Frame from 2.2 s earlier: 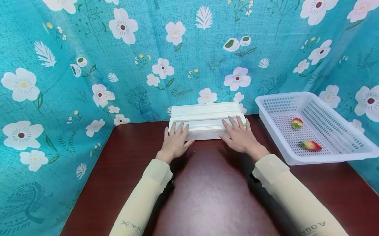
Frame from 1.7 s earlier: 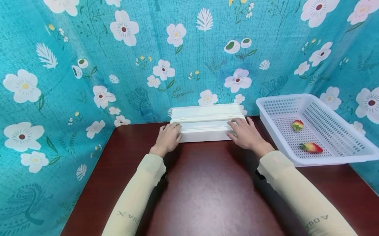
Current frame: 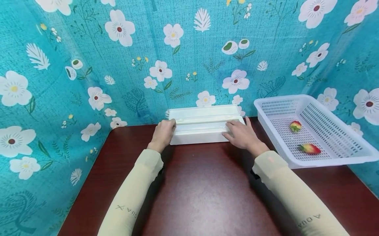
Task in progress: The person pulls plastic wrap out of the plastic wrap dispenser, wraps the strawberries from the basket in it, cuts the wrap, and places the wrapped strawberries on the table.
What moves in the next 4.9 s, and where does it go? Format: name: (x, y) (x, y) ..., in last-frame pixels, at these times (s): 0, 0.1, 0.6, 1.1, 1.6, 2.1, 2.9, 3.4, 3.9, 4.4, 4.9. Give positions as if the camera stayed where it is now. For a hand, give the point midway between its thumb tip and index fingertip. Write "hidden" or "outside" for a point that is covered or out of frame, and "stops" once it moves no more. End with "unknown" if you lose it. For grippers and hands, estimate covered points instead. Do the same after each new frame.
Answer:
left hand: (178, 127) (178, 127) (178, 126) (177, 126) (177, 128) (177, 132) (176, 135) (175, 137) stops
right hand: (228, 129) (228, 128) (220, 125) (230, 127) (232, 126) (234, 129) (236, 132) (237, 133) (238, 135) (242, 133) (242, 133)

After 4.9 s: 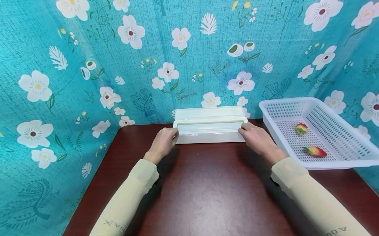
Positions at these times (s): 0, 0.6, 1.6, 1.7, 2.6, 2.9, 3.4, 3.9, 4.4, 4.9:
clear plastic wrap sheet: (208, 129) (209, 131) (209, 132) (209, 133) (210, 134) (210, 135) (210, 137) (210, 138) (210, 140) (211, 142)
left hand: (181, 137) (180, 139) (180, 141) (180, 141) (179, 145) (179, 145) (179, 148) (179, 150) (179, 151) (178, 154)
right hand: (246, 134) (248, 136) (248, 137) (248, 137) (249, 140) (250, 142) (249, 144) (253, 147) (251, 148) (250, 151)

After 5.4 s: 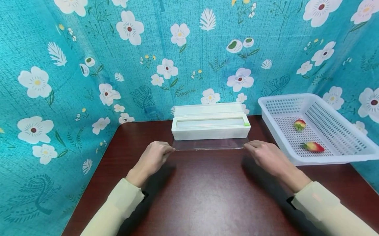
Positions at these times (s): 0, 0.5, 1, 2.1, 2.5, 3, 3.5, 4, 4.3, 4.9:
clear plastic wrap sheet: (210, 140) (210, 141) (210, 143) (210, 147) (211, 148) (210, 150) (211, 152) stops
left hand: (176, 152) (175, 155) (174, 157) (173, 165) (172, 168) (171, 171) (170, 174) (169, 179) (170, 180) (173, 179)
right hand: (250, 149) (251, 154) (251, 157) (254, 164) (255, 168) (258, 170) (260, 173) (259, 176) (260, 178) (256, 176)

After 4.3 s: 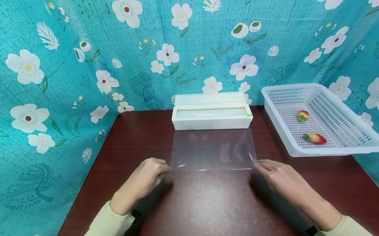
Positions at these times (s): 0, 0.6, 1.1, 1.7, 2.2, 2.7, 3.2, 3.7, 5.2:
left hand: (170, 172) (174, 170) (177, 177) (182, 177) (181, 179) (183, 175) (185, 173) (186, 171) (189, 162)
right hand: (262, 170) (257, 168) (254, 170) (250, 171) (252, 172) (252, 172) (251, 169) (250, 166) (276, 121)

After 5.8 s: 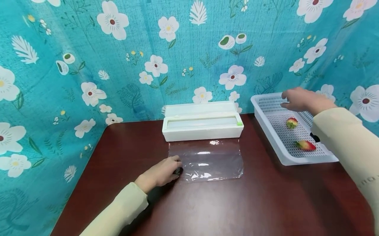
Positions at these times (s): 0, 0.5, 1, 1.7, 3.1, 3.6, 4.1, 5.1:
red and yellow strawberry: (292, 123) (292, 123) (292, 124) (272, 113) (211, 156) (209, 158) stops
left hand: (183, 173) (182, 173) (181, 173) (190, 162) (209, 159) (207, 161) (205, 163) (198, 164)

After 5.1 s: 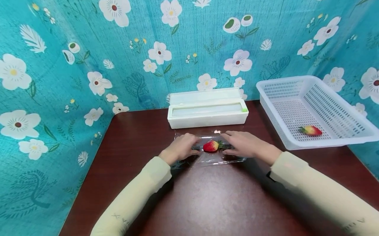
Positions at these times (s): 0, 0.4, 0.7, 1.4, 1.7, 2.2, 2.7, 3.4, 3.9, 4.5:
left hand: (202, 151) (189, 163) (180, 169) (180, 165) (181, 162) (179, 165) (180, 158) (179, 148) (181, 144) (182, 144)
right hand: (226, 146) (249, 159) (248, 160) (249, 157) (250, 157) (251, 156) (251, 154) (250, 146) (248, 143) (246, 143)

